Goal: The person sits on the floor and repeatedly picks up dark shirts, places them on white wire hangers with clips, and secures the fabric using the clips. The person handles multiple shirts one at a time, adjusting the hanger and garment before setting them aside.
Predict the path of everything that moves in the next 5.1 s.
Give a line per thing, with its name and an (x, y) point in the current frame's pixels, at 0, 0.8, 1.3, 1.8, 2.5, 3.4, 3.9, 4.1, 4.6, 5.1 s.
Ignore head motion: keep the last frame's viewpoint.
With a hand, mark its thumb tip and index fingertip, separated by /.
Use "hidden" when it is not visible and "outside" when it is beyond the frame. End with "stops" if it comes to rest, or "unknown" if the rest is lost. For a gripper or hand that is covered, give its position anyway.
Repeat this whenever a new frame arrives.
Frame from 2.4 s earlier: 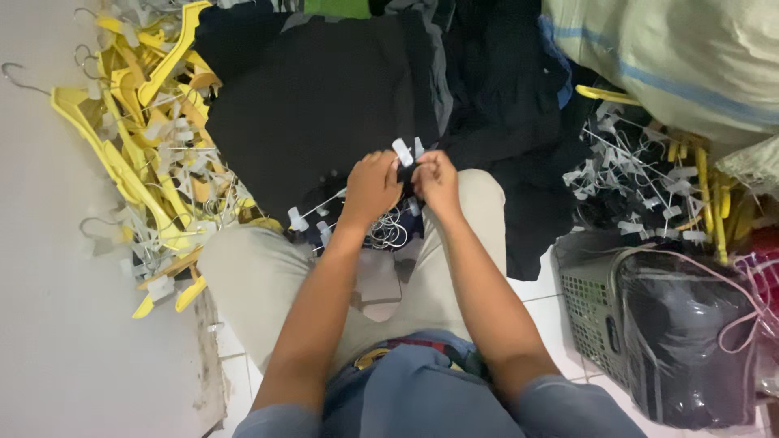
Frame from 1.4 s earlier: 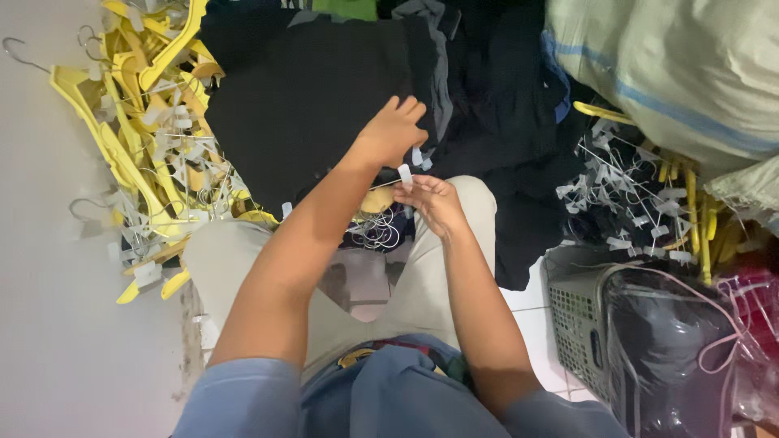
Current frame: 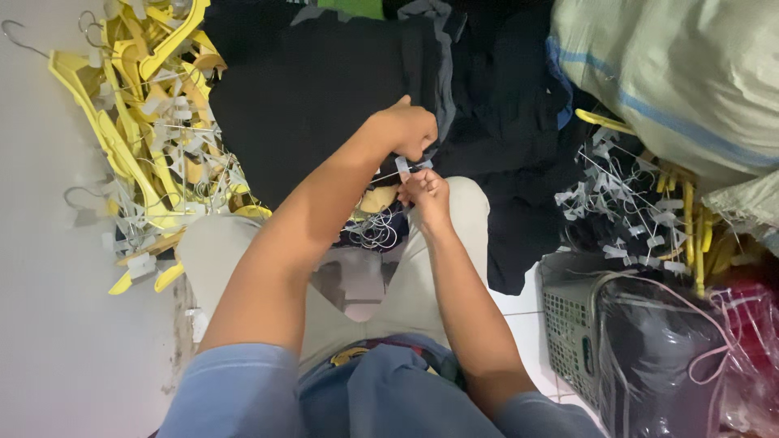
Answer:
black garment: (323, 103) (316, 98) (322, 188) stops
black garment: (502, 103) (502, 103) (502, 103) (502, 103) (411, 206) (472, 34) (356, 110) (352, 107) (348, 117) (342, 124)
left hand: (410, 152)/(413, 152) (418, 171)/(420, 161) (423, 138)/(415, 101) (420, 135)/(415, 110) (422, 132)/(406, 96) (355, 25)/(343, 17) (261, 110)/(254, 113) (331, 125)/(291, 83) (275, 164)/(261, 155) (282, 204)/(284, 191)
right hand: (406, 179)/(410, 181) (403, 188)/(408, 173) (497, 186)/(500, 181) (500, 119)/(507, 113) (397, 260)/(391, 256) (416, 162)/(419, 151) (439, 130)/(439, 123) (378, 180)/(419, 132) (447, 167)/(466, 152) (437, 140)/(444, 145)

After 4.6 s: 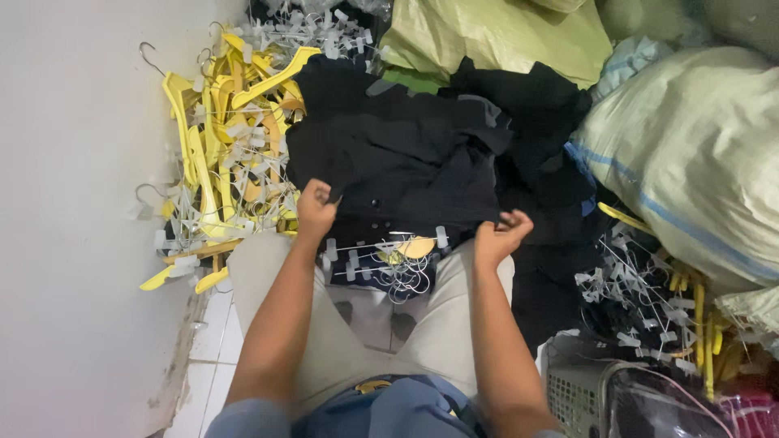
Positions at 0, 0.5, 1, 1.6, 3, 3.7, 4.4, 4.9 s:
black garment: (411, 168) (404, 173) (419, 124) (373, 115) (365, 151) stops
left hand: (341, 196)/(332, 187) (339, 231)/(342, 221) (330, 96)/(355, 116) (319, 181)/(308, 162) (274, 209)/(285, 214) (284, 230)/(287, 231) (271, 227)/(280, 237) (269, 222)/(279, 227)
right hand: (492, 221)/(510, 211) (483, 199)/(488, 204) (510, 87)/(492, 90) (477, 179)/(482, 171) (506, 201)/(498, 195) stops

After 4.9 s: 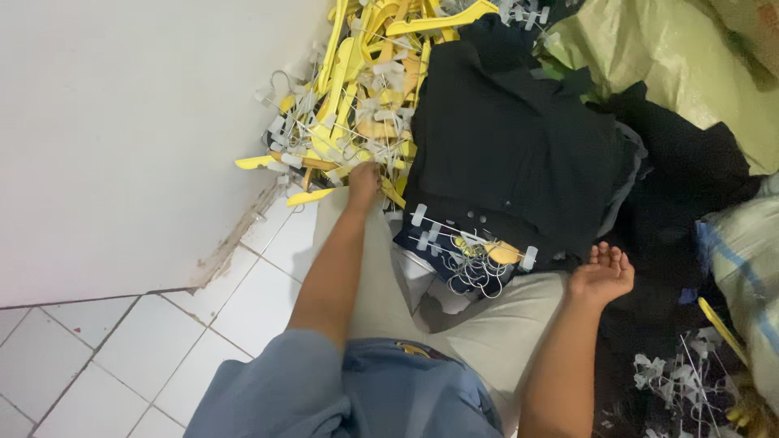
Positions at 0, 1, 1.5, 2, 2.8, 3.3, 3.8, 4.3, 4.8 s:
white wire clip hanger: hidden (395, 165) (395, 167) (413, 160) (402, 189) (508, 175) (528, 222) (508, 225) (514, 224)
left hand: (373, 161)/(380, 171) (396, 201)/(400, 190) (400, 193)/(406, 184) (410, 206)/(409, 194) (403, 184)/(399, 169) (373, 140)/(369, 130) (461, 205)/(475, 190) (449, 187)/(462, 199) (460, 210)/(466, 184)
right hand: (626, 260)/(616, 256) (621, 261)/(611, 254) (450, 217)/(452, 209) (418, 177)/(417, 174) (392, 202)/(394, 222) (503, 190)/(512, 168) (530, 226)/(536, 211) (515, 228)/(521, 213) (516, 228)/(521, 217)

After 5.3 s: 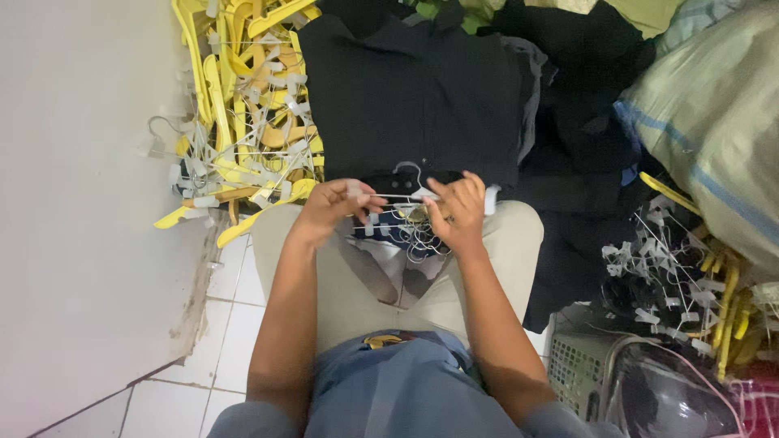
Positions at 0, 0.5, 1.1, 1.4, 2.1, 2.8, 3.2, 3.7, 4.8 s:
black garment: (414, 97) (414, 97) (414, 97) (414, 97) (414, 97) (414, 105) (416, 108) (419, 117) (433, 115)
white wire clip hanger: (424, 195) (429, 195) (429, 198) (429, 190) (456, 176) (427, 177) (424, 173) (433, 176) (432, 195)
left hand: (366, 196)/(374, 194) (372, 203)/(380, 199) (349, 184)/(372, 189) (360, 181)/(373, 195) (384, 194)/(400, 203) (352, 176)/(349, 193) (354, 183)/(350, 196) (348, 185)/(344, 199) (474, 198)/(476, 199)
right hand: (427, 197)/(431, 180) (432, 204)/(433, 196) (435, 203)/(434, 191) (439, 194)/(455, 171) (397, 208)/(390, 222) (370, 194)/(367, 213) (367, 188)/(363, 207) (374, 187)/(363, 204) (499, 204)/(489, 198)

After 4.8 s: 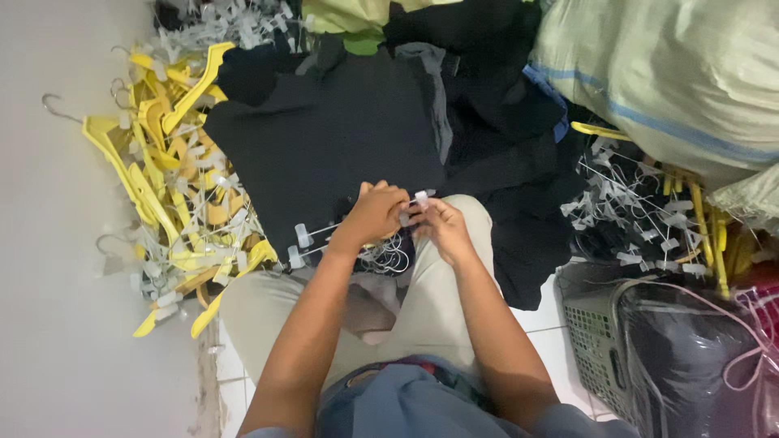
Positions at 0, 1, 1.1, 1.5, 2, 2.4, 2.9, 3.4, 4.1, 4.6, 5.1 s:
black garment: (335, 146) (324, 146) (323, 141) (325, 143) (332, 142) (323, 142) (320, 151) (313, 159) stops
black garment: (499, 134) (499, 134) (499, 134) (499, 134) (499, 134) (499, 134) (499, 134) (499, 134) (499, 134) (425, 209) (418, 218)
white wire clip hanger: (359, 219) (372, 216) (372, 215) (402, 206) (398, 210) (392, 208) (378, 213) (334, 212) stops
left hand: (397, 209)/(400, 209) (411, 173)/(424, 168) (425, 181)/(449, 166) (440, 171)/(441, 174) (428, 189)/(434, 186) (433, 192)/(441, 188) (427, 157)/(430, 139) (400, 165)/(390, 144) (402, 172)/(391, 152) (395, 157)/(395, 149) (423, 182)/(425, 158)
right hand: (424, 205)/(415, 203) (424, 202)/(422, 216) (423, 204)/(421, 215) (423, 206)/(423, 216) (422, 201)/(425, 214) (419, 205)/(419, 213) (431, 209)/(446, 195) (470, 177)/(476, 174) (454, 114)/(449, 121) (378, 289)/(413, 286) (376, 292)/(373, 293)

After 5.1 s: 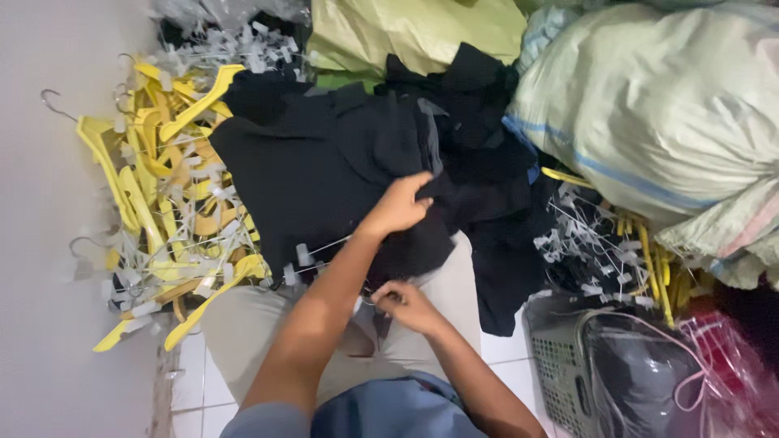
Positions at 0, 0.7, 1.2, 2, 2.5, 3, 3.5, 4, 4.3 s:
black garment: (426, 231) (381, 94) (337, 152) (460, 54) (365, 113) (337, 158) (336, 168) (340, 185) (340, 172)
white wire clip hanger: (341, 242) (341, 242) (341, 242) (347, 204) (374, 238) (374, 238) (374, 238) hidden hidden
left hand: (433, 199)/(436, 177) (304, 66)/(301, 30) (293, 170)/(283, 144) (343, 218)/(345, 205) (351, 195)/(317, 178) (297, 174)/(280, 160) (290, 217)/(275, 198) (311, 227)/(283, 227) (313, 217)/(294, 216)
right hand: (379, 301)/(376, 301) (442, 107)/(428, 95) (385, 134)/(396, 135) (541, 22)/outside (400, 78)/(383, 77) (406, 192)/(407, 186) (410, 210)/(410, 211) (402, 219)/(396, 221) (405, 187)/(391, 187)

